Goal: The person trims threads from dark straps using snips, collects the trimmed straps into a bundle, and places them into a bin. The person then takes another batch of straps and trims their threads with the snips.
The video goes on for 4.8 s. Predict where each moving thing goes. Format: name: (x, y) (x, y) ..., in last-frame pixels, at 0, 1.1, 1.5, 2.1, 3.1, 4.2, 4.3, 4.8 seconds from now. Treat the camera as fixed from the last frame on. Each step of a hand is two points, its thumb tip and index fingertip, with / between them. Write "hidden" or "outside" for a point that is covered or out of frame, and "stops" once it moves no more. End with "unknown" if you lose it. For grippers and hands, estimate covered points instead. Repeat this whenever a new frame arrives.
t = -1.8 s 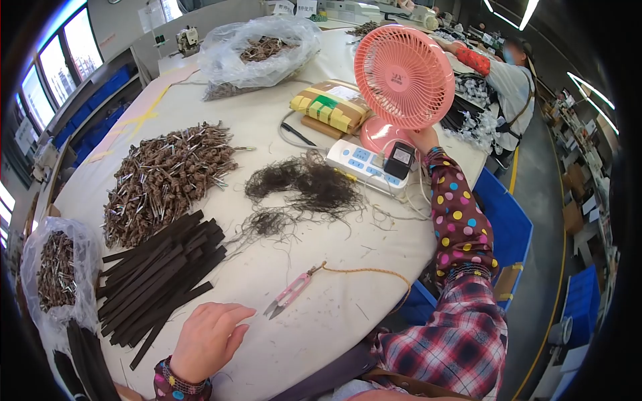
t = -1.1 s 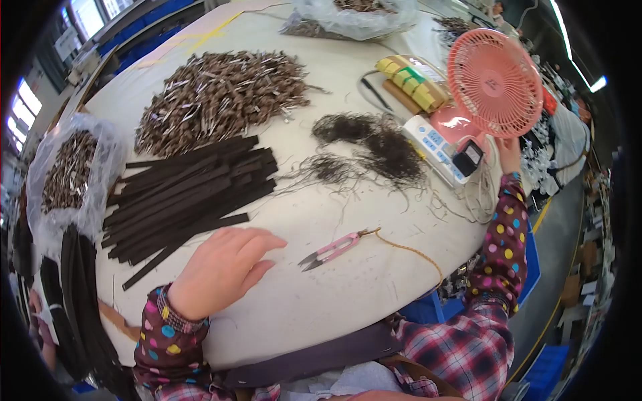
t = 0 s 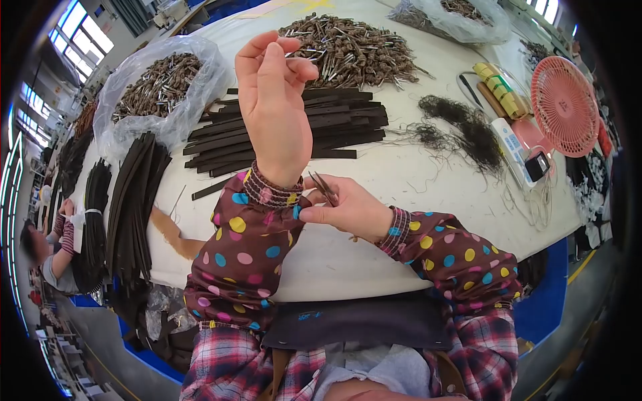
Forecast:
pink-handled thread snips: (326, 190) (378, 166) (385, 172) (381, 189) (372, 198) (369, 197) (367, 198) (357, 197)
dark brown strap: (319, 154) (320, 160) (337, 194) (289, 194) (291, 197) stops
left hand: (268, 48)/(273, 34) (321, 164)/(318, 153) (338, 197)/(336, 188) (350, 208)/(339, 191) (350, 193)/(343, 189) (349, 193)/(343, 190) (346, 192)/(340, 189) (348, 187)/(340, 183)
right hand: (299, 218)/(291, 190) (376, 164)/(374, 139) (390, 176)/(382, 152) (374, 199)/(378, 165) (372, 204)/(383, 194) (369, 202)/(381, 192) (368, 203)/(379, 194) (362, 203)/(372, 194)

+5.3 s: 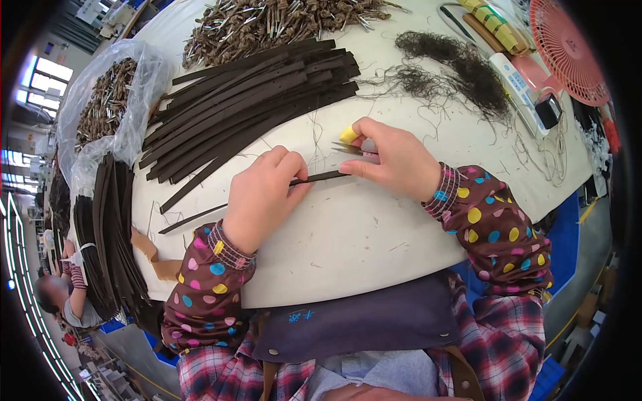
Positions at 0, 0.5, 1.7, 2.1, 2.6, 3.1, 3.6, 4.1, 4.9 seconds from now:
pink-handled thread snips: (359, 150) (354, 163) (346, 174) (342, 177) (361, 152) (346, 149) (371, 120) (423, 102) (371, 145)
dark brown strap: (296, 182) (236, 211) (310, 193) (313, 192) (272, 243) stops
dark brown strap: hidden hidden hidden hidden (234, 154) (234, 154) (271, 149) (286, 182) (318, 181)
left hand: (310, 187)/(296, 177) (329, 174)/(310, 173) (322, 165)/(313, 169) (324, 162)/(317, 164) (316, 156)/(312, 151) (271, 141)/(265, 120) (279, 152)/(269, 141) (289, 180)/(285, 170) (308, 177)/(309, 167)
right hand: (347, 167)/(352, 140) (348, 177)/(349, 144) (349, 185)/(362, 170) (350, 185)/(360, 171) (355, 161)/(368, 144) (341, 161)/(330, 132) (373, 122)/(355, 99) (431, 106)/(420, 83) (360, 156)/(363, 116)

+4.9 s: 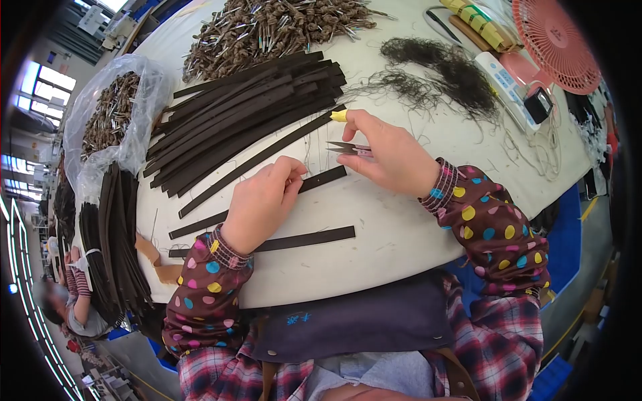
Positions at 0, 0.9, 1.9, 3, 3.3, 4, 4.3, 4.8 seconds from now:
pink-handled thread snips: (354, 149) (351, 165) (329, 170) (327, 168) (333, 169) (340, 152) (350, 151) (358, 159)
dark brown strap: (304, 184) (307, 185) (310, 180) (308, 176) (310, 181) (287, 188) (299, 181) (324, 181)
left hand: (296, 182)/(297, 172) (303, 184)/(303, 179) (318, 187)/(308, 166) (316, 180)/(311, 168) (312, 169)/(304, 171) (295, 149)/(277, 145) (308, 189)/(295, 176) (321, 188)/(322, 168)
right hand: (344, 160)/(346, 123) (346, 176)/(338, 134) (334, 178)/(344, 164) (333, 174)/(344, 162) (340, 174)/(349, 162) (337, 161)/(348, 146) (339, 166)/(349, 142) (354, 171)/(363, 151)

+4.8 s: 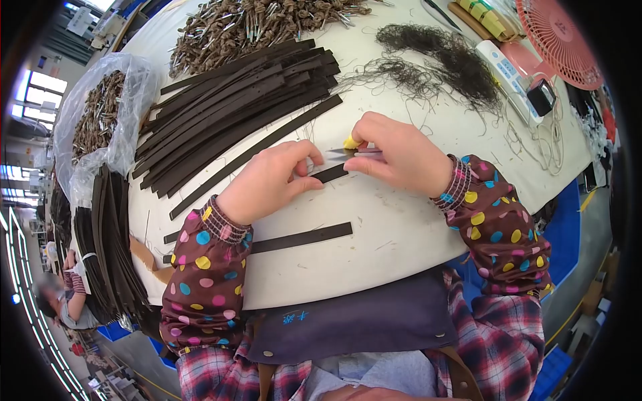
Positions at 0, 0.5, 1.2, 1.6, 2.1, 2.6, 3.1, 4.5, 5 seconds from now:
pink-handled thread snips: (354, 153) (338, 171) (334, 166) (336, 167) (351, 142) (358, 136) (372, 120) (353, 167) (356, 164)
dark brown strap: (319, 177) (297, 190) (281, 196) (299, 186) (284, 194) (295, 190) (318, 207) stops
dark brown strap: (251, 152) (251, 152) (251, 152) (251, 152) (251, 152) (251, 152) (251, 152) (328, 176) (327, 175)
left hand: (316, 185)/(316, 163) (314, 178)/(309, 157) (313, 165)/(301, 163) (315, 164)/(302, 161) (303, 142)/(288, 142) (312, 194)/(300, 179) (292, 164)/(284, 146) (331, 159)/(318, 166) (336, 179)/(326, 164)
right hand: (351, 167)/(360, 145) (344, 178)/(351, 163) (339, 174)/(347, 159) (339, 175)/(348, 161) (345, 150)/(356, 136) (358, 149)/(363, 122) (371, 131)/(371, 107) (362, 176)/(372, 162) (357, 173)/(367, 161)

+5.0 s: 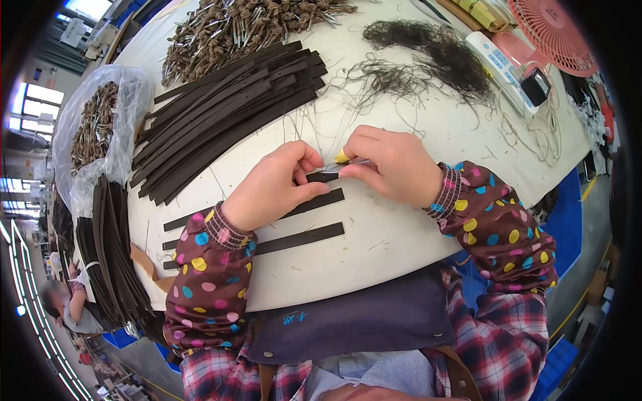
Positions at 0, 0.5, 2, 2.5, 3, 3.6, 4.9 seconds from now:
pink-handled thread snips: (344, 164) (338, 171) (356, 179) (344, 181) (360, 148) (337, 106) (340, 130)
dark brown strap: (315, 177) (317, 178) (332, 187) (319, 189) (295, 196) (259, 210) (265, 217)
left hand: (326, 180)/(315, 166) (318, 157)/(310, 163) (320, 187)/(316, 179) (319, 174)/(313, 177) (303, 153)/(291, 147) (273, 210)/(255, 200) (275, 172)/(266, 165)
right hand: (346, 173)/(355, 161) (348, 180)/(357, 166) (358, 187)/(366, 171) (351, 187)/(362, 175) (354, 158)/(366, 139) (336, 129)/(343, 98) (342, 133)/(330, 103)

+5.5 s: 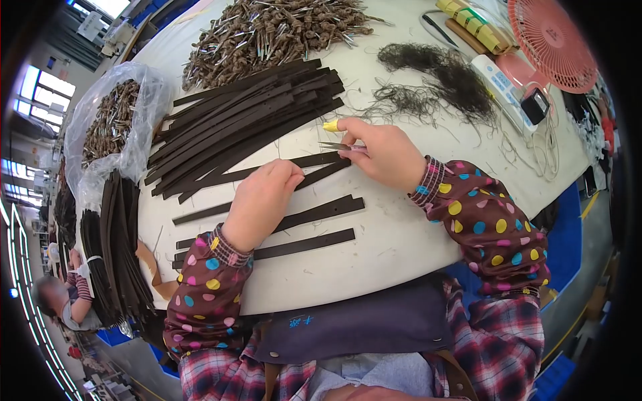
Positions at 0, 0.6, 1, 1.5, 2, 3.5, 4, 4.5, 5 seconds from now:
pink-handled thread snips: (346, 147) (348, 172) (342, 164) (341, 174) (334, 176) (342, 184) (340, 185) (338, 187) (354, 163)
dark brown strap: (308, 179) (311, 181) (318, 178) (313, 182) (313, 185) (315, 197) (317, 197) (318, 197) (311, 199)
left hand: (298, 182)/(294, 177) (315, 189)/(306, 171) (323, 186)/(310, 175) (312, 169)/(304, 171) (314, 163)/(307, 166) (322, 181)/(313, 178) (319, 177)/(313, 177) (321, 178)/(314, 176) (314, 179)/(310, 172)
right hand: (345, 153)/(338, 130) (349, 181)/(350, 147) (334, 175)/(342, 142) (343, 182)/(352, 162) (338, 185)/(350, 171) (344, 189)/(357, 177) (345, 189)/(357, 176) (342, 191)/(354, 178) (345, 169)/(360, 157)

